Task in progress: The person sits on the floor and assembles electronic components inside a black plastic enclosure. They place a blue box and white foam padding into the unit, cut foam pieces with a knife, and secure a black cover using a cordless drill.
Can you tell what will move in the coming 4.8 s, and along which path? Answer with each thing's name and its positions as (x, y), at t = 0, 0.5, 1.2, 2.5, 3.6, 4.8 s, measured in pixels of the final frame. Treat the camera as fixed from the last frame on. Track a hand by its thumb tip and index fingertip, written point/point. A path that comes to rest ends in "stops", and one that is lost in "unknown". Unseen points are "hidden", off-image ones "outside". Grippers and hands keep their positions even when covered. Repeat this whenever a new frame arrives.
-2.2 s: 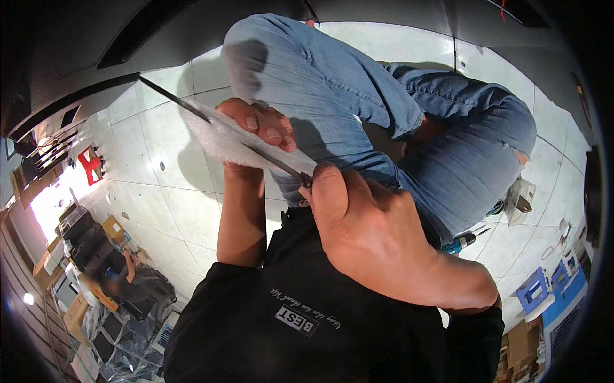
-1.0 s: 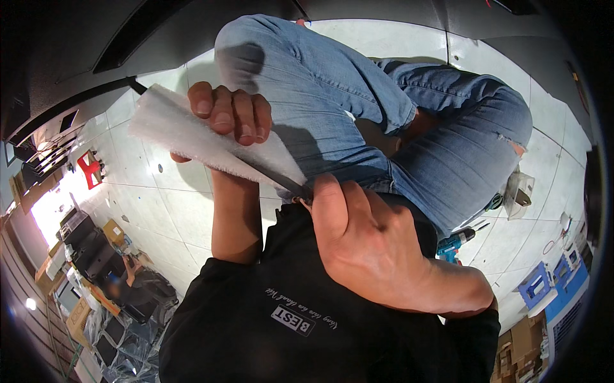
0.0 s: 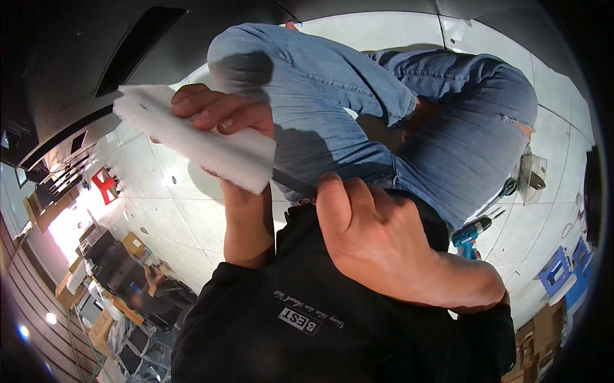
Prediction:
long knife with black handle: (286, 180) (281, 169) (284, 157) (258, 106) (249, 128) (253, 134)
white foam sheet: (192, 137) (199, 127) (203, 124) (226, 101) (191, 99) (176, 97)
left hand: (151, 134)/(171, 107) (157, 130)/(178, 97) (165, 96)/(178, 77) (230, 149)/(270, 107) (199, 139)/(228, 98) (207, 158)/(225, 112)
right hand: (332, 202)/(339, 188) (326, 199)/(336, 183) (341, 188)/(336, 160) (305, 180)/(328, 157) (304, 190)/(320, 163) (300, 193)/(314, 151)

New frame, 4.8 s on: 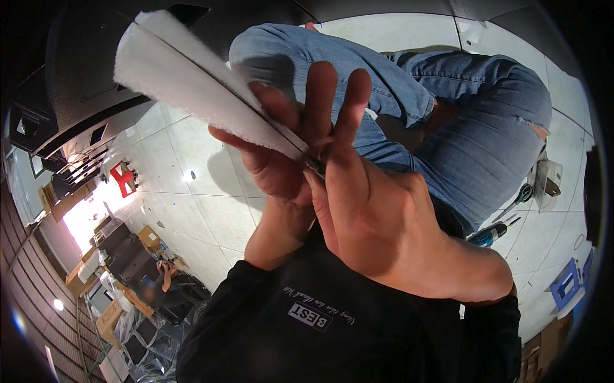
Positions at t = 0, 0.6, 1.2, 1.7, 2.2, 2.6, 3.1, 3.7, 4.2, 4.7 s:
long knife with black handle: (273, 125) (283, 123) (293, 150) (274, 160) (307, 165) (323, 171) (327, 180) (345, 150) (358, 128) (379, 69)
white foam sheet: (201, 84) (207, 71) (203, 103) (204, 112) (220, 107) (232, 110) (225, 127) (208, 136) (243, 91) (275, 91)
left hand: (229, 144)/(248, 98) (200, 114)/(213, 71) (217, 158)/(252, 69) (209, 174)/(237, 114) (198, 144)/(229, 86) (214, 144)/(252, 76) (218, 166)/(255, 105) (219, 185)/(255, 148) (220, 161)/(258, 28) (315, 132)/(304, 47)
right hand: (318, 184)/(332, 143) (328, 189)/(343, 168) (350, 206)/(368, 201) (333, 205)/(343, 179) (343, 197)/(353, 177) (344, 200)/(361, 166) (354, 207)/(363, 192) (365, 208)/(374, 195) (371, 152)/(408, 144) (412, 116)/(447, 111)

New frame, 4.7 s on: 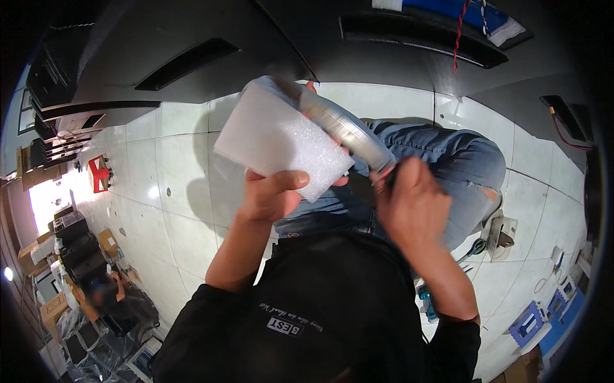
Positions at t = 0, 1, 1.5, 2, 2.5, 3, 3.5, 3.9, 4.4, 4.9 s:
long knife with black handle: (357, 139) (413, 151) (458, 158) (493, 179) (471, 233) (452, 244) (457, 246) (460, 243) (462, 242) (453, 249)
white foam sheet: (281, 144) (382, 156) (361, 147) (373, 137) (371, 51) (410, 12) (437, 15) (436, 12) (434, 12) (443, 7)
white foam offcut: hidden (377, 226) (396, 201) (438, 236) (468, 264) (468, 264) (468, 264) (468, 264) (468, 264) hidden
left hand: (305, 180)/(307, 113) (393, 203)/(375, 137) (335, 139)/(372, 150) (364, 144)/(364, 132) (375, 66)/(369, 50) (429, 31)/(421, 26) (452, 31)/(454, 44) (444, 29)/(453, 28) (465, 50)/(468, 33) (459, 42)/(467, 22)
right hand: (375, 177)/(402, 175) (386, 220)/(399, 196) (425, 216)/(422, 207) (473, 225)/(478, 216) (455, 241)/(459, 244) (443, 258)/(447, 260) (441, 255)/(447, 256) (442, 255)/(446, 260) (445, 256)/(449, 260) (461, 203)/(486, 196)

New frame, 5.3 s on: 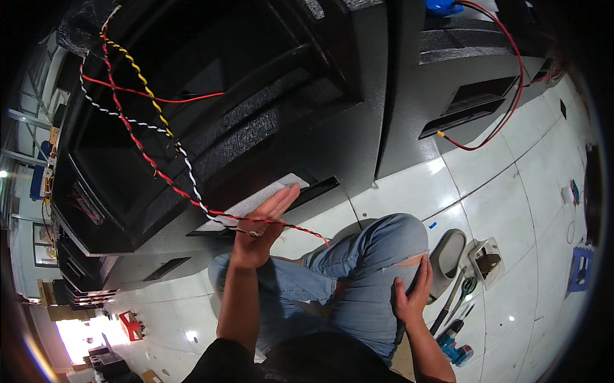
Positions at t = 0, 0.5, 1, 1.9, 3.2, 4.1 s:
black rectangular cover plate: hidden hidden hidden (294, 291) (340, 316) (254, 209)
twisted red and white wires: (158, 158) (172, 170) (154, 88) (170, 90) stops
left hand: (288, 226)/(288, 192) (259, 278)/(264, 270) (101, 126)/(103, 126) (186, 315)/(214, 284) (270, 334)/(282, 335) (207, 244)/(205, 236)
right hand: (402, 281)/(426, 256) (405, 274)/(427, 254) (354, 144)/(348, 76) (433, 225)/(413, 205) (361, 240)/(335, 245) (277, 192)/(273, 203)

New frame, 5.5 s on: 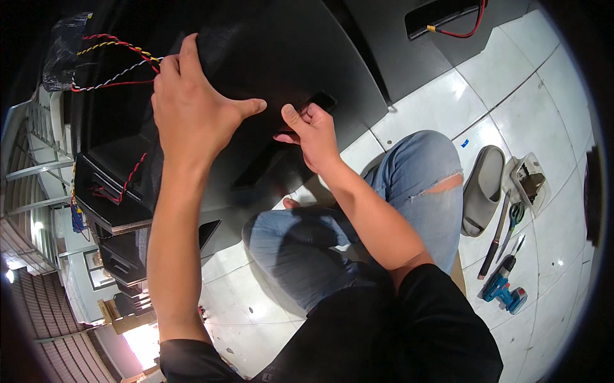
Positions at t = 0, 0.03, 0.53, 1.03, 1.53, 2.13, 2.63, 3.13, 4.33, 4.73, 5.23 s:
black rectangular cover plate: (248, 129) (249, 130) (245, 128) (242, 133) (247, 123) (255, 119) (255, 115) (263, 113) (264, 113) (257, 119) (333, 169)
left hand: (248, 98)/(193, 37) (247, 98)/(192, 37) (248, 97)/(183, 34) (248, 105)/(198, 30) (241, 101)/(187, 30) (244, 103)/(190, 34) (252, 99)/(200, 31) (245, 98)/(195, 28) (239, 104)/(190, 29) (251, 98)/(195, 24) (238, 152)/(178, 107)
right hand: (285, 107)/(284, 117) (282, 108)/(282, 114) (214, 151)/(261, 113) (212, 150)/(260, 117) (268, 117)/(267, 113) (298, 90)/(293, 94) (374, 98)/(377, 97) (275, 78)/(299, 74) (280, 135)/(276, 130) (276, 136)/(278, 131) (322, 141)/(311, 163)

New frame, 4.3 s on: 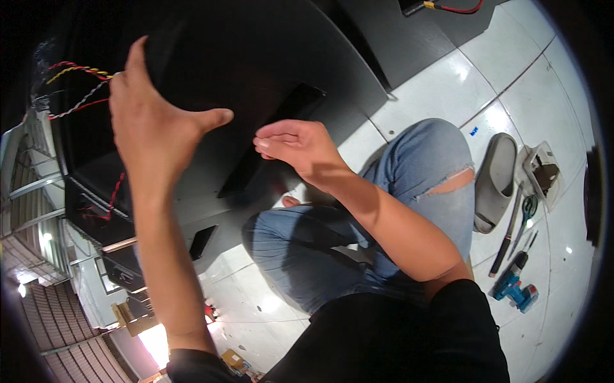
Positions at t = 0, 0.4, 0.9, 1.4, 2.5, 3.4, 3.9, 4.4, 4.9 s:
black rectangular cover plate: (235, 120) (229, 127) (318, 179) (327, 182) (236, 153) (250, 196) (274, 139) (259, 149) (244, 155)
left hand: (208, 113)/(142, 41) (220, 105)/(144, 35) (186, 183)/(123, 137) (316, 254)/(307, 243) (209, 199)/(196, 193) (223, 230)/(184, 179) (151, 230)/(142, 233) (252, 225)/(254, 232) (236, 214)/(242, 217)
right hand: (260, 142)/(257, 134) (256, 142)/(259, 136) (303, 147)/(292, 174) (303, 155)/(297, 184) (270, 132)/(270, 142) (290, 170)/(279, 165) (332, 104)/(318, 103) (321, 115)/(313, 115) (270, 139)/(279, 153)

